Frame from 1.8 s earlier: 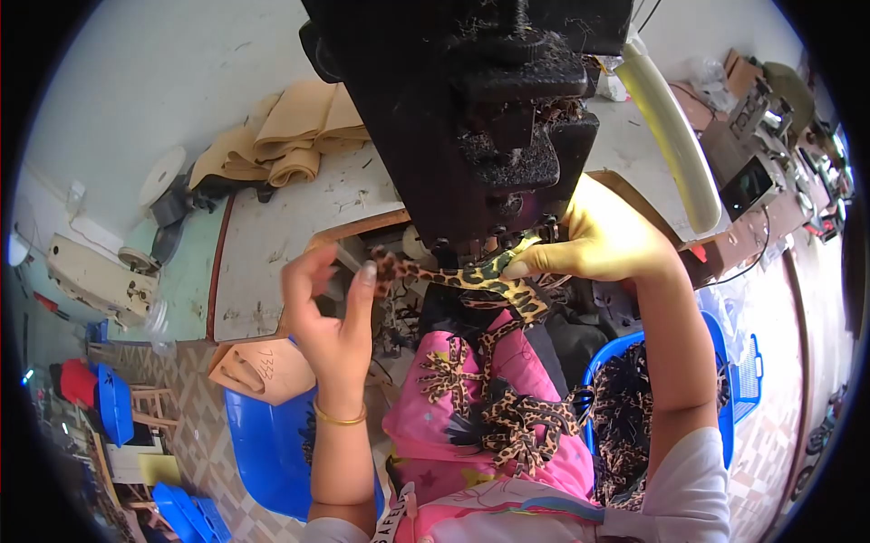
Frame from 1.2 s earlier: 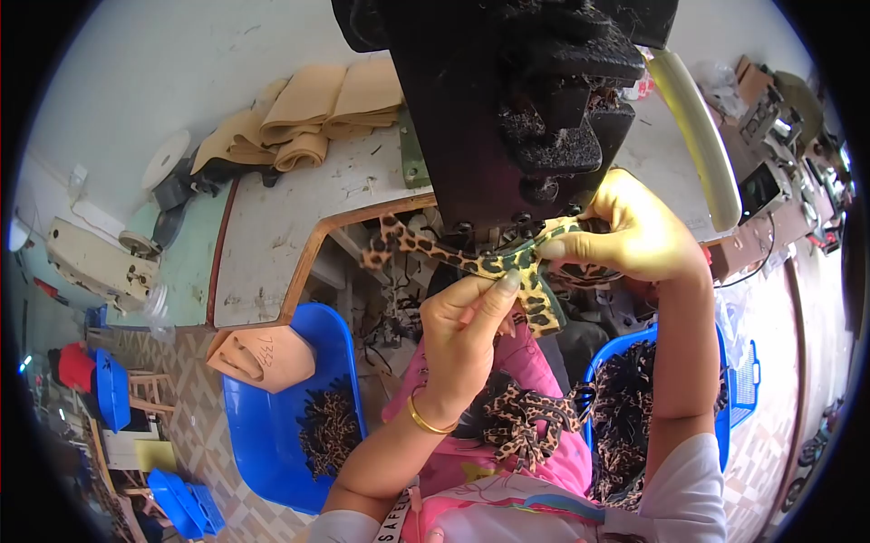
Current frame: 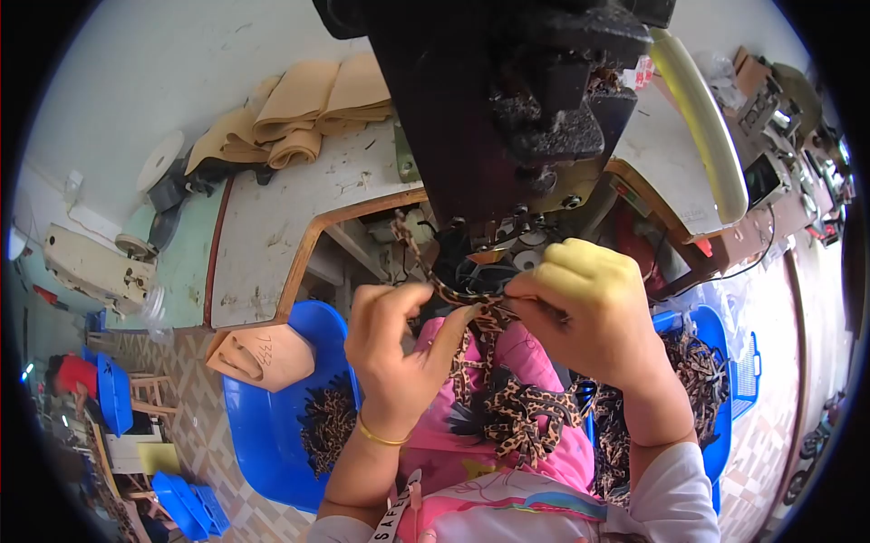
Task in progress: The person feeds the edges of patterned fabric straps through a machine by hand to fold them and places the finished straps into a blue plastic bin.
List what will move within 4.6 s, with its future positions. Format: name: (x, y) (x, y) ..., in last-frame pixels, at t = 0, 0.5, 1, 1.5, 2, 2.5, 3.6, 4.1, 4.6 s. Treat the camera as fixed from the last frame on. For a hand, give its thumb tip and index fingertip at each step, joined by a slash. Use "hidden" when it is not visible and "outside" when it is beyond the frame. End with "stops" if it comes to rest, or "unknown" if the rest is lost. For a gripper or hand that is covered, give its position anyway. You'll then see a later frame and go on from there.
leopard-print strap: (472, 296) (519, 280) (507, 274) (516, 267) (497, 267) (432, 293) hidden hidden hidden
leopard-print strap: (470, 364) (470, 364) (470, 364) (470, 364) (470, 364) (470, 364) (480, 346) (466, 333) (558, 260)
left hand: (449, 299)/(437, 310) (488, 279)/(493, 284) (471, 276)/(481, 275) (489, 278)/(501, 274) (466, 277)/(470, 272) (378, 289)/(385, 283) (368, 414)/(361, 414) (427, 353)/(414, 327) (501, 278)/(501, 293)
right hand: (527, 301)/(533, 293) (517, 339)/(516, 292) (517, 318)/(524, 285) (545, 220)/(537, 186) (540, 226)/(539, 218) (490, 260)/(525, 245) (529, 339)/(529, 321) (503, 333)/(498, 320) (542, 254)/(549, 256)

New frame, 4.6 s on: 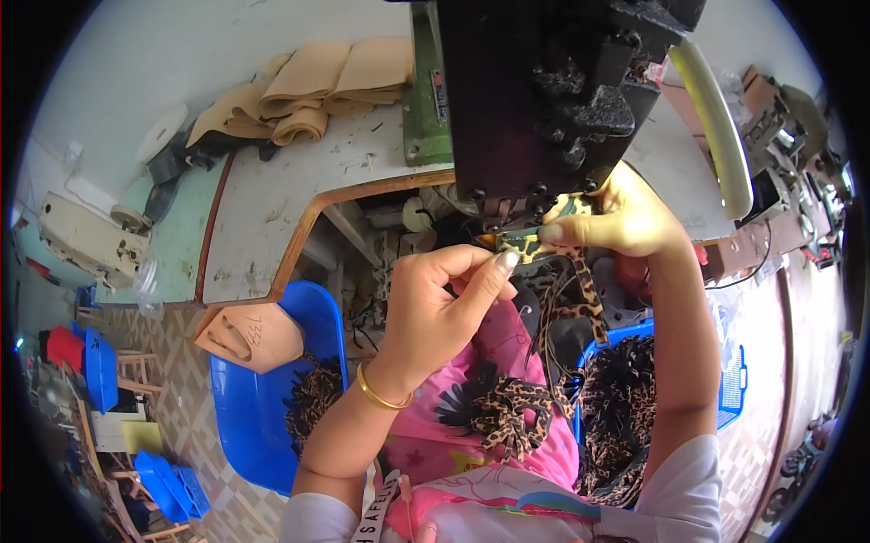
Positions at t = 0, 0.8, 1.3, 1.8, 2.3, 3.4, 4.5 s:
leopard-print strap: (560, 251) (491, 246) (471, 247) (488, 252) (455, 265) (525, 274) (478, 244)
left hand: (507, 262)/(504, 278) (478, 252)/(482, 249) (420, 252)/(424, 248) (392, 246)/(389, 274) (425, 275)/(430, 288) (499, 272)/(501, 273) (433, 243)/(442, 258)
right hand: (549, 240)/(555, 243) (526, 244)/(525, 199) (580, 210)/(602, 198) (526, 232)/(528, 234) (488, 282)/(512, 288) (536, 294)/(520, 297) (508, 246)/(514, 208)

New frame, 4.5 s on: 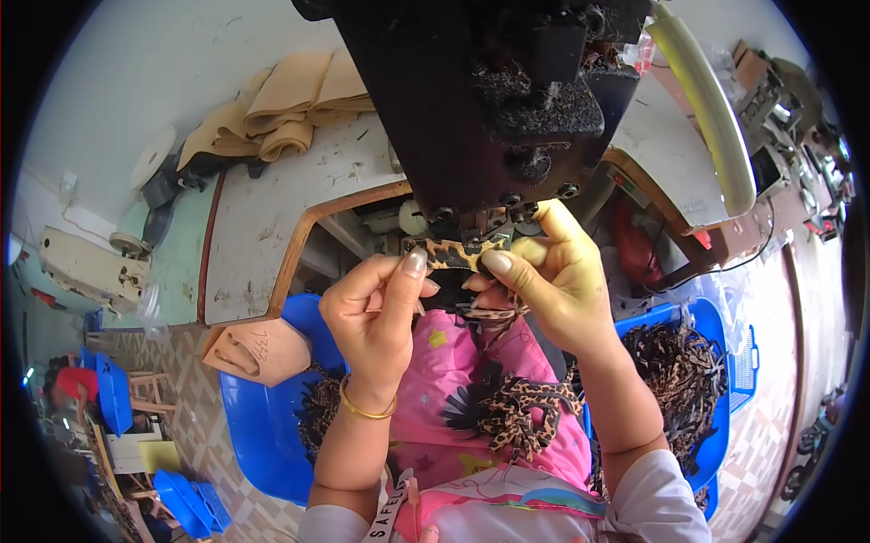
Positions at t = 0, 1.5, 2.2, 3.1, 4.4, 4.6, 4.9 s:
leopard-print strap: (459, 255) (490, 248) (481, 256) (492, 300) (502, 258) (512, 258) (504, 259)
left hand: (413, 258)/(425, 271) (451, 259)/(444, 282) (402, 265)/(394, 285) (473, 307)/(467, 298) (477, 270)/(492, 274) (485, 267)/(505, 272) (473, 268)/(493, 268)
right hand: (492, 255)/(497, 213) (543, 229)/(571, 211) (517, 238)/(528, 223) (532, 306)/(537, 299) (535, 237)/(533, 220) (539, 204)/(535, 208) (536, 203)/(529, 211)

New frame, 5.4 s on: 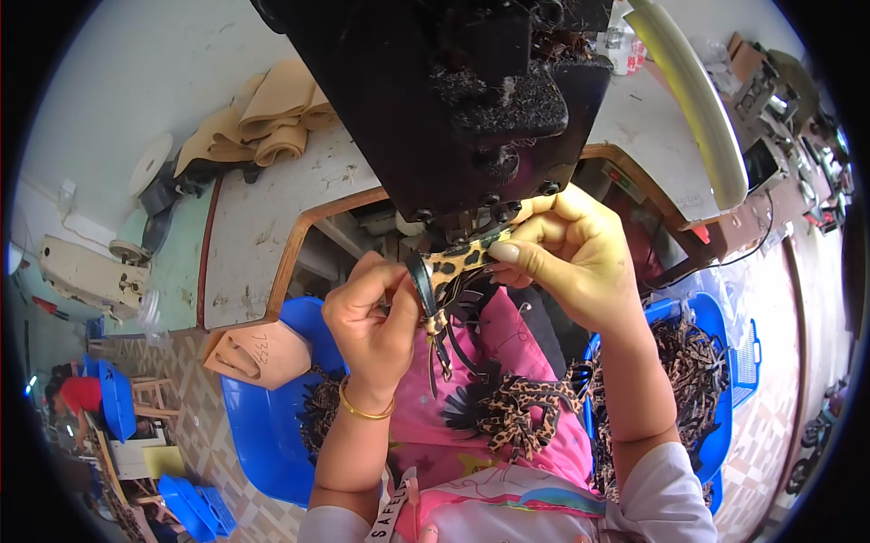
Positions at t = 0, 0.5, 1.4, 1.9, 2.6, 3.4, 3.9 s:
leopard-print strap: (451, 266) (325, 377) hidden hidden hidden hidden hidden
leopard-print strap: hidden hidden (481, 390) (537, 294) (504, 281) (470, 259) (443, 262)
bunch of leopard-print straps: (514, 413) (514, 413) (476, 429) (492, 420) (476, 421) stops
left hand: (411, 276)/(414, 276) (291, 377)/(295, 384) (466, 387)/(478, 367) (503, 380)/(494, 349) (487, 287)/(491, 308) (438, 263)/(454, 260) (409, 266)/(414, 272)
right hand: (502, 241)/(511, 226) (517, 353)/(528, 343) (510, 390)/(487, 367) (543, 284)/(546, 266) (525, 263)/(543, 265) (512, 241)/(501, 213) (562, 200)/(577, 172)

